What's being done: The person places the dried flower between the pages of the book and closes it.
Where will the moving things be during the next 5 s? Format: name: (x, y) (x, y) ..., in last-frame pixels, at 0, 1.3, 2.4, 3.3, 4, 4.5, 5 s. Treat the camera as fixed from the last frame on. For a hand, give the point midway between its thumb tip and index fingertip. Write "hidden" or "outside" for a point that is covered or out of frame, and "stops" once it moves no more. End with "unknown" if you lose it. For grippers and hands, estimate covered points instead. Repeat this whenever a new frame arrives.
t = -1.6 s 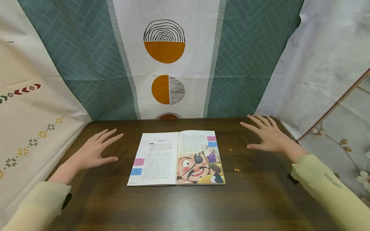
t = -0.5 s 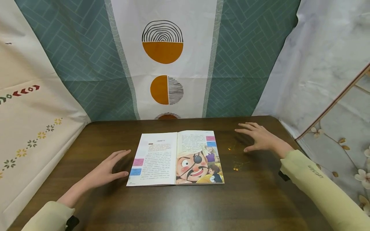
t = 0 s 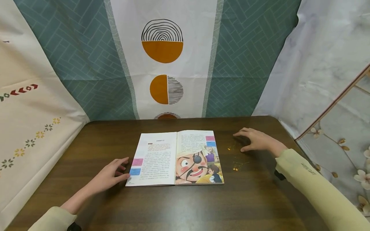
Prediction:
dried yellow flower sprig: (232, 147) (232, 147) (229, 142) (228, 143) (222, 133) (203, 129) (185, 131)
left hand: (128, 168) (130, 175) stops
right hand: (236, 144) (235, 142) (234, 142) (233, 140) (226, 129) (207, 124) (188, 125)

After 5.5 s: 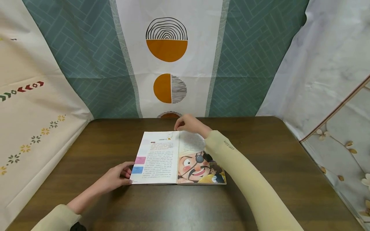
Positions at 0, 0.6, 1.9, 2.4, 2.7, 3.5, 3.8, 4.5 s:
dried yellow flower sprig: (171, 135) (161, 146) (155, 153) stops
right hand: (174, 130) (164, 140) (157, 148) (157, 148) (166, 146) (196, 164) (200, 171) (205, 177)

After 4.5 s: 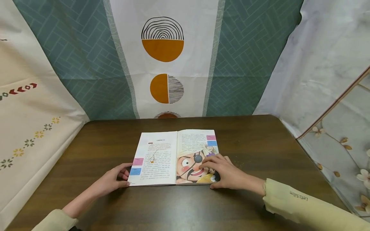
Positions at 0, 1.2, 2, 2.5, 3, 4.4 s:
right hand: (202, 179) (199, 179) (200, 179) (207, 175) (215, 165) (189, 133)

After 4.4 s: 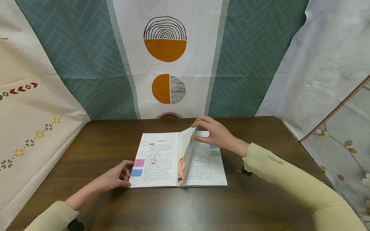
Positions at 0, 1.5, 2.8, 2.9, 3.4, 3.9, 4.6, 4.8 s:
right hand: (192, 134) (146, 138) (139, 151) (139, 152) (140, 153) (142, 154) (146, 153) (150, 150)

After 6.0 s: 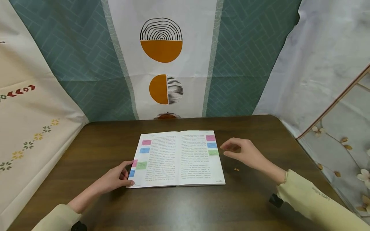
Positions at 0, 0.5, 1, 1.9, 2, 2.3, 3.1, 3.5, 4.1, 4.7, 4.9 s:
dried yellow flower sprig: (237, 168) (237, 168) (237, 168) (237, 168) (237, 168) (240, 165) (238, 161) (223, 149) (202, 142) (190, 145) (188, 145)
right hand: (221, 151) (236, 153) (246, 162) (249, 164) (249, 164) (248, 163) (245, 157) (228, 144) (208, 136) (194, 139) (193, 139)

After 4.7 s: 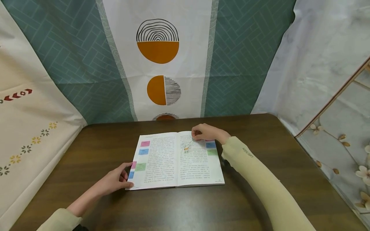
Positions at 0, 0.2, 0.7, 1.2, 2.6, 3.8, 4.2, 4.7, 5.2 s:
right hand: (193, 139) (191, 140) (189, 141) (191, 142) (190, 143) (214, 156) (218, 169) stops

